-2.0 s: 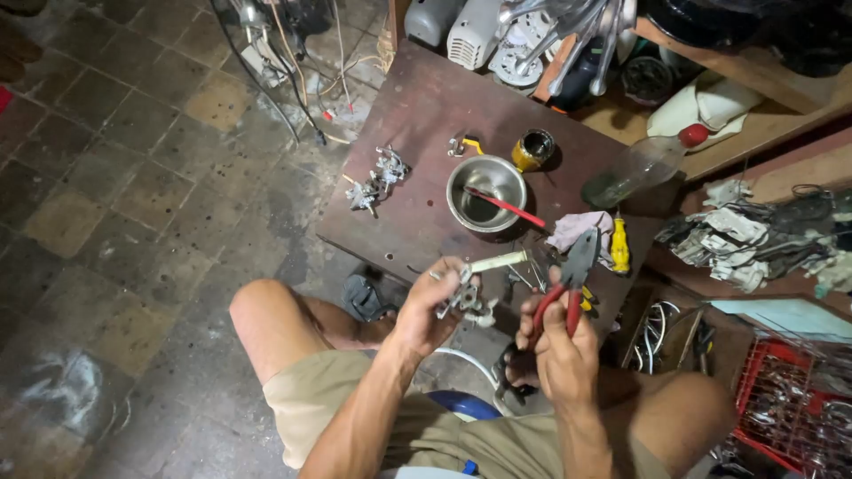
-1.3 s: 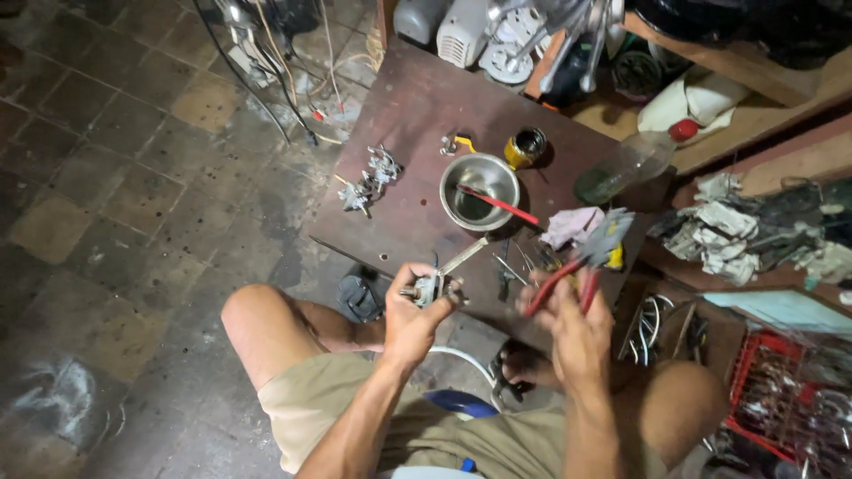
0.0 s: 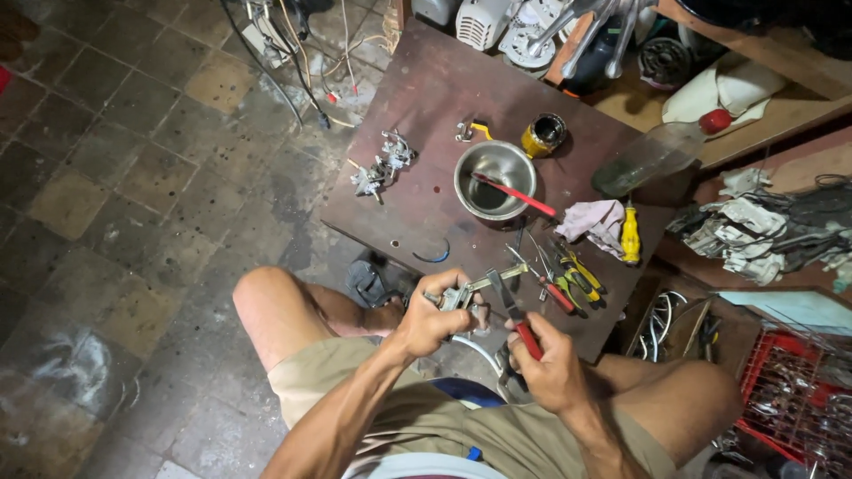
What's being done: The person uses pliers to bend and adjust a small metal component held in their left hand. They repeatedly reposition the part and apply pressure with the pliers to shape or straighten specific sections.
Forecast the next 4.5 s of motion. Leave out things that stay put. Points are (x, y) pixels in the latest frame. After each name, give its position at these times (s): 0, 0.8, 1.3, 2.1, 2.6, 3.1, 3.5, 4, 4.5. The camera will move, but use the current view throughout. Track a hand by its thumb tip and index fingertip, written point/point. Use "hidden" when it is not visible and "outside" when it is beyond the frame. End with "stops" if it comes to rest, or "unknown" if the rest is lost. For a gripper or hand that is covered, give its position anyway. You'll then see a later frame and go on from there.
red-handled pliers: (515, 317) (530, 338) (531, 332) (511, 372) (509, 379) (508, 388) stops
metal valve component with long bracket arm: (462, 297) (456, 329) (465, 299) (479, 314) (482, 319) (479, 333) (482, 310) (482, 325) (483, 323)
left hand: (471, 319)/(471, 309) (447, 347)/(467, 350) (467, 324)/(476, 309) (494, 350)/(482, 333) (496, 358)/(494, 338) (499, 300)/(470, 321) (496, 338)/(485, 335) (503, 369)/(491, 351) (502, 362)/(493, 346)
right hand: (512, 337)/(506, 333) (514, 359)/(516, 338) (530, 355)/(515, 344) (515, 396)/(480, 393) (508, 410)/(468, 398) (507, 409)/(491, 433) (496, 427)/(468, 443) (507, 425)/(471, 393) (514, 423)/(477, 401)

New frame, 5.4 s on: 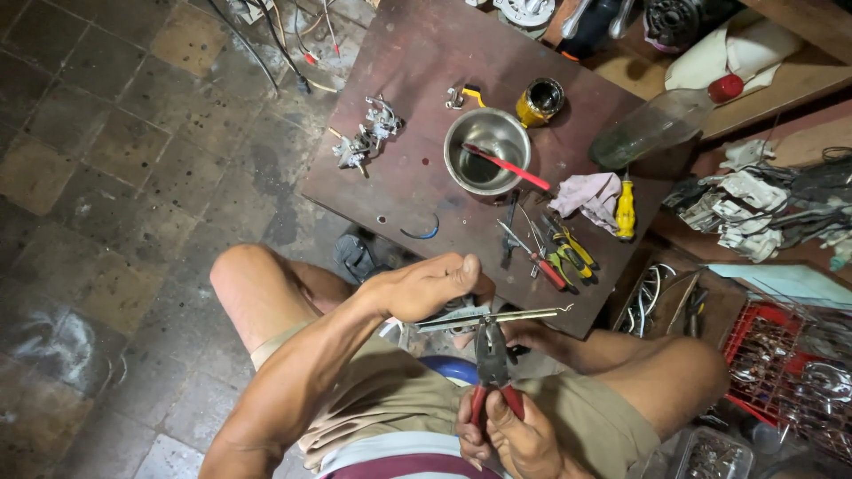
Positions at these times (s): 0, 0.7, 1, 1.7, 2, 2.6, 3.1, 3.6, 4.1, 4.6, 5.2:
red-handled pliers: (493, 373) (496, 379) (497, 382) (503, 346) (518, 322) (526, 330) (523, 354) (517, 353) (509, 347) (514, 371) (501, 370)
metal valve component with long bracket arm: (462, 315) (466, 320) (468, 321) (452, 273) (462, 285) (465, 309) (455, 335) (445, 339) (439, 315) (436, 291) (450, 298)
left hand: (472, 263)/(450, 303) (483, 269)/(451, 286) (491, 273)/(450, 309) (436, 208)/(469, 280) (441, 215)/(482, 297) (469, 256)/(481, 316) (476, 289)/(462, 355) (473, 284)/(456, 361) (459, 261)/(448, 337) (479, 254)/(460, 327) (498, 256)/(477, 303)
right hand: (491, 396)/(463, 417) (469, 421)/(476, 423) (473, 425)/(479, 432) (505, 374)/(482, 379) (511, 345)/(497, 334) (512, 344)/(508, 341) (513, 366)/(514, 354) (516, 371)/(528, 362) (519, 373)/(496, 365) (520, 388)/(492, 374) (512, 397)/(470, 390)

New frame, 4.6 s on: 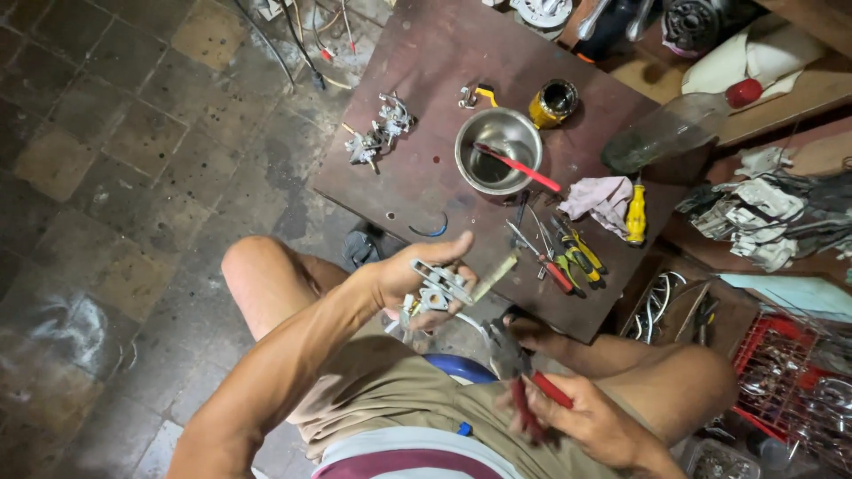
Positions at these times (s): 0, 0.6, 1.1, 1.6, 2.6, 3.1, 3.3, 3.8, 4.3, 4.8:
red-handled pliers: (516, 371) (504, 370) (498, 369) (522, 330) (517, 351) (514, 360) (516, 357) (508, 363) (509, 360) (503, 369)
metal valve component with long bracket arm: (441, 289) (454, 296) (449, 288) (469, 273) (473, 282) (475, 293) (477, 293) (471, 299) (470, 303) (478, 316)
left hand: (485, 253)/(463, 325) (504, 255)/(481, 302) (500, 247)/(467, 304) (459, 215)/(474, 286) (477, 303)/(480, 291) (472, 319)/(477, 296) (475, 314)/(472, 295) (467, 325)/(480, 293) (468, 333)/(482, 302) (483, 319)/(462, 313)
right hand: (522, 388)/(495, 374) (513, 397)/(471, 389) (503, 399)/(460, 397) (520, 351)/(493, 341) (536, 419)/(487, 355) (539, 437)/(487, 381) (541, 438)/(486, 367) (538, 441)/(478, 373) (539, 435)/(482, 371) (513, 417)/(475, 384)

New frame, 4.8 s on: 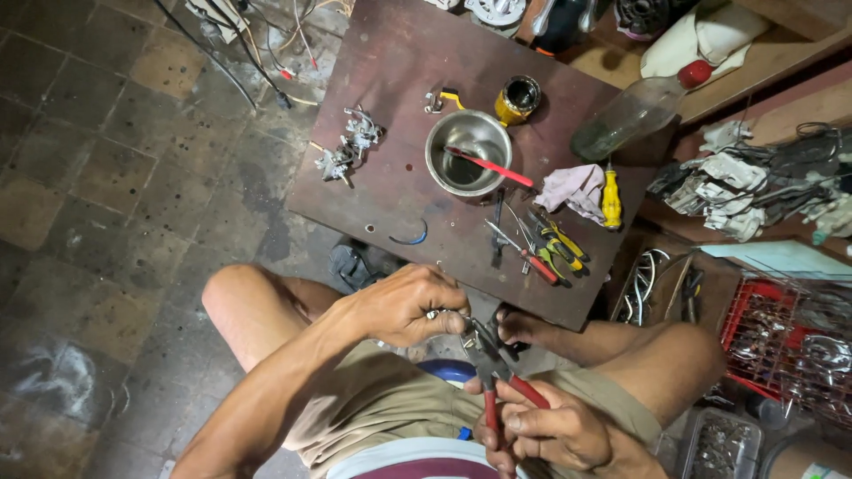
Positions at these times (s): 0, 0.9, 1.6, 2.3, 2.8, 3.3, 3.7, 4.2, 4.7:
red-handled pliers: (493, 371) (484, 377) (484, 366) (498, 335) (492, 324) (501, 307) (507, 310) (512, 317) (505, 340)
metal valve component with long bracket arm: (459, 323) (453, 324) (452, 316) (432, 282) (428, 269) (479, 372) (490, 377) (471, 311) (495, 301)
left hand: (462, 327)/(445, 321) (446, 333)/(449, 329) (446, 322)/(437, 318) (420, 224)/(453, 283) (409, 213)/(449, 273) (460, 281)/(508, 359) (470, 286)/(523, 374) (446, 238)/(504, 310) (502, 329)/(481, 280)
right hand: (506, 418)/(467, 390) (496, 436)/(461, 402) (499, 421)/(462, 390) (504, 392)/(468, 344) (485, 361)/(482, 363) (503, 313)/(500, 355) (510, 324)/(501, 342) (495, 337)/(493, 316) (492, 346)/(491, 339)

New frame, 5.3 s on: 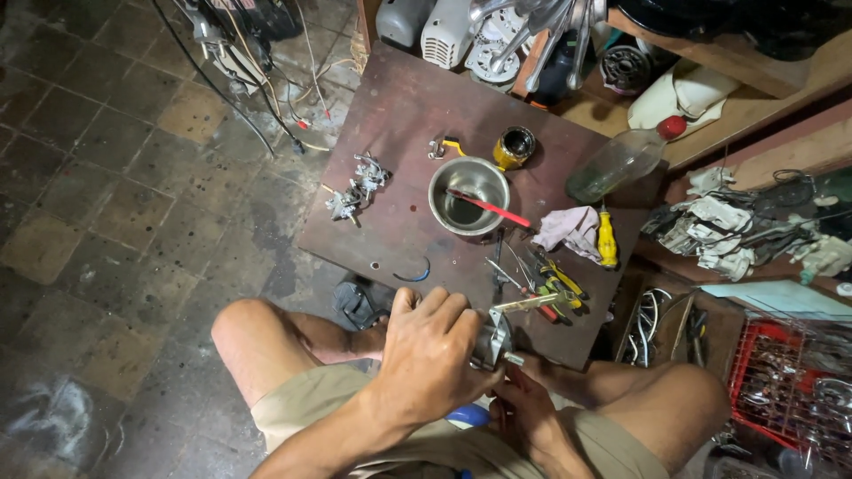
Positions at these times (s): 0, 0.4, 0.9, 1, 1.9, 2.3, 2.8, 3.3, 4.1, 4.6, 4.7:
red-handled pliers: (506, 392) (505, 393) (548, 310) (548, 310) (556, 277) (554, 277) (549, 282) (550, 282) (485, 380) stops
metal valve component with long bracket arm: (494, 339) (490, 332) (453, 320) (449, 321) (451, 285) (453, 294) (449, 302) (447, 291) (438, 312) (428, 298) (427, 298)
left hand: (501, 362)/(465, 335) (506, 361)/(472, 329) (451, 312)/(479, 312) (441, 302)/(476, 310) (430, 245)/(471, 263) (430, 254)/(476, 270) (425, 259)/(474, 273) (416, 257)/(460, 260) (449, 331)/(461, 300) (453, 325)/(453, 282) (451, 317)/(450, 271)
right hand: (488, 384)/(492, 377) (496, 385)/(494, 375) (523, 355)/(543, 322) (527, 352)/(549, 316) (556, 301)/(561, 278) (557, 299)/(564, 278) (546, 302)/(557, 285) (545, 302)/(553, 285) (499, 420)/(465, 398) (488, 426)/(461, 397) (487, 421)/(461, 391)

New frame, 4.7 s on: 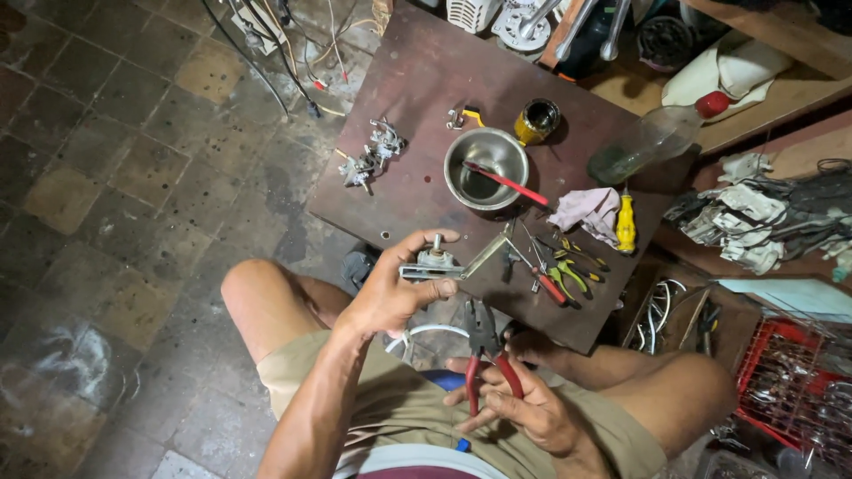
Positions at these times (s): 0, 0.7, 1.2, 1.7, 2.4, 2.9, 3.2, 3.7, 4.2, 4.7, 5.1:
red-handled pliers: (485, 349) (474, 347) (475, 348) (479, 353) (474, 359) (476, 361) (474, 364) (480, 367) (483, 364) (484, 359) (480, 357)
metal valve component with long bracket arm: (435, 266) (436, 278) (439, 275) (442, 276) (452, 290) (456, 293) (464, 293) (473, 294) stops
left hand: (459, 286)/(461, 240) (464, 324)/(457, 272) (465, 320)/(459, 272) (469, 323)/(464, 275) (456, 243)/(462, 285) (450, 235)/(448, 275) (446, 234)/(432, 280) (460, 235)/(440, 278) (473, 235)/(458, 278) (493, 236)/(460, 269) (522, 251)/(462, 262)
right hand: (488, 393)/(463, 362) (483, 392)/(461, 354) (480, 389)/(450, 372) (484, 384)/(448, 387) (463, 398)/(446, 399) (463, 390)/(447, 401) (446, 406)/(444, 406) (446, 413)/(448, 403) (447, 415)/(453, 404) (452, 415)/(460, 406) (454, 419)/(464, 409)

